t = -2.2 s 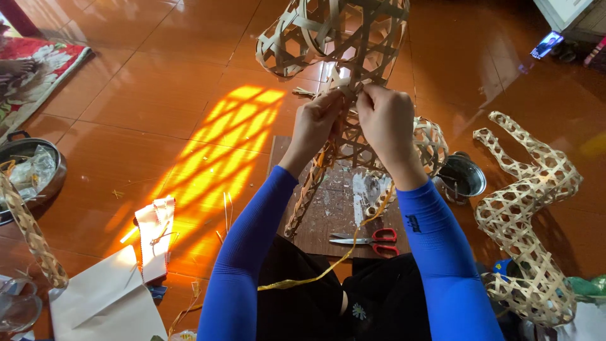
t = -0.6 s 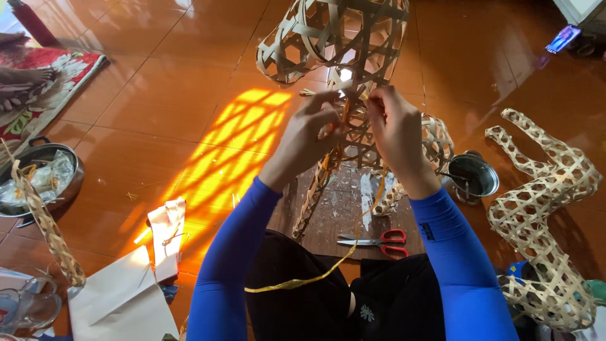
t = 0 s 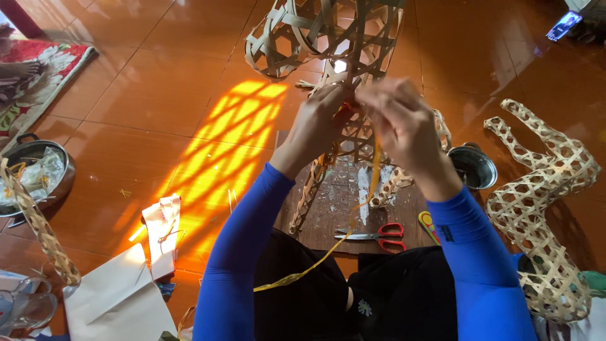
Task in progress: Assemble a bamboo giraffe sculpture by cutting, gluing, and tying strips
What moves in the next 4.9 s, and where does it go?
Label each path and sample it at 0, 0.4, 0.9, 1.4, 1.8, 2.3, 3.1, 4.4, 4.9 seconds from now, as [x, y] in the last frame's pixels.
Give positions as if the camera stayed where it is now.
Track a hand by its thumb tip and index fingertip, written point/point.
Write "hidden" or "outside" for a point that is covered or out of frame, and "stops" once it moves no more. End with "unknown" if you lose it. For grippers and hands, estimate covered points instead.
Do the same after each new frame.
woven bamboo giraffe frame with orange ties: [355, 99] [357, 101] [360, 99] [362, 102] [357, 100] [352, 99] [349, 101] [345, 102] [345, 107]
long yellow tying ribbon: [352, 229] [335, 230] [334, 232] [332, 225] [344, 232] [338, 223] [370, 239] stops
left hand: [355, 106]/[356, 100] [357, 106]/[351, 102] [348, 100]/[350, 99] [353, 109]/[350, 117] [349, 101]/[355, 103] [347, 94]/[346, 87] [347, 104]/[350, 99] [338, 106]/[314, 83] [337, 106]/[332, 84]
right hand: [364, 103]/[357, 99] [362, 108]/[362, 109] [357, 98]/[348, 88] [373, 84]/[380, 86] [367, 94]/[361, 97] [354, 95]/[357, 90] [356, 99]/[348, 79] [341, 102]/[339, 101] [344, 105]/[339, 100]

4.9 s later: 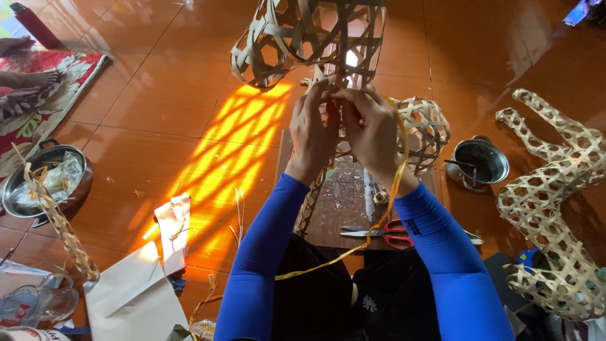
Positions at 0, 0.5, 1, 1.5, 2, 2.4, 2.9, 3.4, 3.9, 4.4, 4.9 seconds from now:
woven bamboo giraffe frame with orange ties: [350, 99] [355, 98] [354, 128] [352, 114] [368, 112] [365, 112] [361, 110] [349, 113] [349, 113] [358, 106] [341, 115]
red-handled scissors: [383, 233] [383, 233] [383, 233] [377, 220] [429, 233] [371, 166] [354, 146] [373, 216] [391, 212] stops
long yellow tying ribbon: [374, 229] [358, 233] [357, 270] [335, 224] [324, 247] [323, 253] [323, 246] [237, 251] [208, 295] stops
left hand: [335, 99]/[327, 78] [337, 109]/[335, 91] [322, 101]/[321, 104] [317, 109]/[314, 111] [330, 104]/[329, 101] [331, 116]/[330, 116] [317, 117]/[319, 113] [119, 289]/[114, 287] [143, 283]/[139, 280] [295, 217]/[294, 214] [306, 204]/[294, 183]
right hand: [341, 98]/[335, 93] [334, 115]/[342, 106] [351, 233]/[355, 242] [387, 224]/[387, 220] [418, 233]/[411, 221] [380, 183]/[362, 177] [355, 164]/[353, 160] [386, 224]/[379, 218] [339, 200]/[342, 185] [324, 190]/[327, 177] [390, 216]/[382, 201]

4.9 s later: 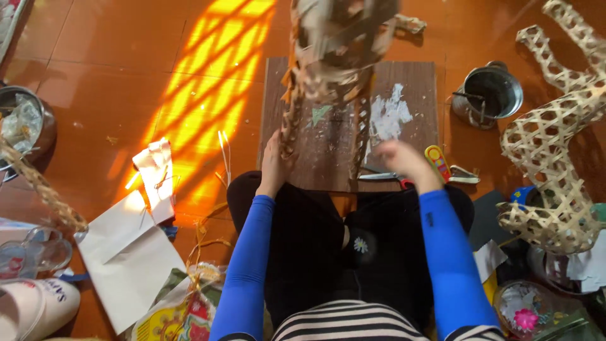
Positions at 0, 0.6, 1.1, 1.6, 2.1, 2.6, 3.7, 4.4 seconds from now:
woven bamboo giraffe frame with orange ties: [336, 47] [348, 60] [351, 60] [336, 9] [326, 21] outside outside [307, 6]
red-handled scissors: [393, 176] [404, 164] [423, 164] [411, 158] [411, 158] [411, 158] [398, 136] [399, 140]
left hand: [297, 156]/[281, 132] [297, 160]/[287, 145] [298, 163]/[282, 142] [306, 156]/[302, 138] [288, 154]/[292, 146] [282, 133]/[283, 127] [288, 104]/[293, 102] [304, 99]/[310, 98]
right hand: [385, 165]/[377, 149] [406, 171]/[406, 164] [420, 165]/[426, 162] [374, 138]/[377, 133] [419, 118]/[425, 112] [311, 109]/[318, 103] [390, 140]/[406, 136] [391, 148]/[403, 141]

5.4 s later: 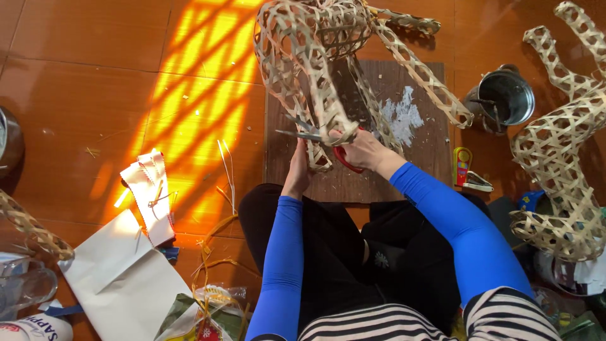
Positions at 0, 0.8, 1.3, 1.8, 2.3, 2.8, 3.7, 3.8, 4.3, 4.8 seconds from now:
woven bamboo giraffe frame with orange ties: [327, 38] [301, 52] [294, 54] [288, 48] [290, 56] [312, 57] [354, 51] [381, 50] [471, 43] [408, 98]
red-handled scissors: [329, 140] [353, 149] [313, 125] [295, 125] [328, 135] [436, 165] [462, 154] [471, 151] [488, 169] [514, 196]
left hand: [297, 134]/[314, 135] [261, 141]/[285, 133] [280, 145]/[287, 135] [292, 145]/[282, 129] [278, 141]/[280, 132] [252, 139]/[261, 136] [434, 82]/[420, 82] [438, 95]/[424, 89] [378, 214]/[381, 182] [337, 185]/[330, 165]
right hand: [342, 146]/[334, 135] [354, 155]/[352, 144] [326, 126]/[322, 117] [313, 121]/[305, 113] [324, 143]/[323, 130] [427, 172]/[438, 161] [451, 161]/[457, 143] [456, 156]/[464, 137] [478, 185]/[470, 140] [409, 182]/[417, 163]

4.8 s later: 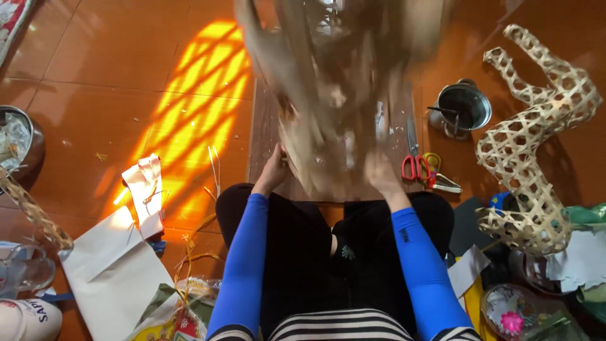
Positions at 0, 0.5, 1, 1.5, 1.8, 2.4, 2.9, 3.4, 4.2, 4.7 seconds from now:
woven bamboo giraffe frame with orange ties: [336, 81] [340, 70] [342, 74] [335, 70] [328, 91] [341, 96] [361, 83] [357, 92] stops
left hand: [296, 166]/[290, 149] [298, 174]/[293, 159] [299, 174]/[292, 162] [292, 179]/[290, 168] [288, 179]/[287, 168] [289, 192]/[291, 177] [301, 185]/[295, 157] [322, 140]/[307, 121] [319, 145]/[315, 133] [314, 164]/[300, 133]
right hand: [361, 166]/[366, 148] [354, 176]/[360, 157] [354, 176]/[360, 161] [366, 88]/[362, 91] [365, 74]/[360, 76] [372, 97]/[367, 98] [383, 145]/[378, 144] [362, 158]/[377, 135] [366, 157]/[376, 140] [361, 167]/[368, 152]

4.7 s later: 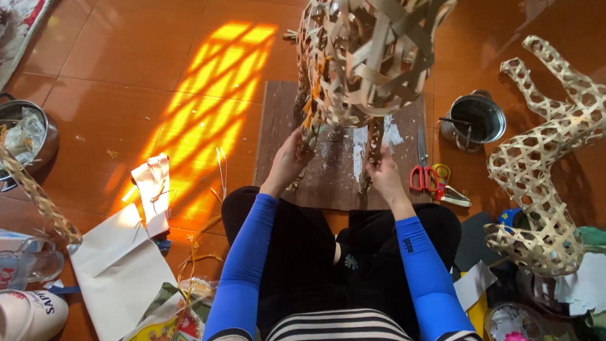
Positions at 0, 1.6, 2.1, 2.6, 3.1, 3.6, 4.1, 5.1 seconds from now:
woven bamboo giraffe frame with orange ties: [358, 76] [346, 84] [347, 99] [319, 70] [319, 70] [319, 70] [319, 70] [314, 51]
long yellow tying ribbon: [193, 260] [193, 260] [193, 260] [193, 260] [209, 199] [305, 192] [315, 209] [318, 221]
left hand: [315, 155]/[302, 124] [309, 146]/[304, 129] [303, 155]/[302, 136] [212, 167]/[208, 163] [211, 183]/[209, 181] [296, 204]/[296, 203] [306, 213]/[307, 216] [330, 152]/[317, 134]

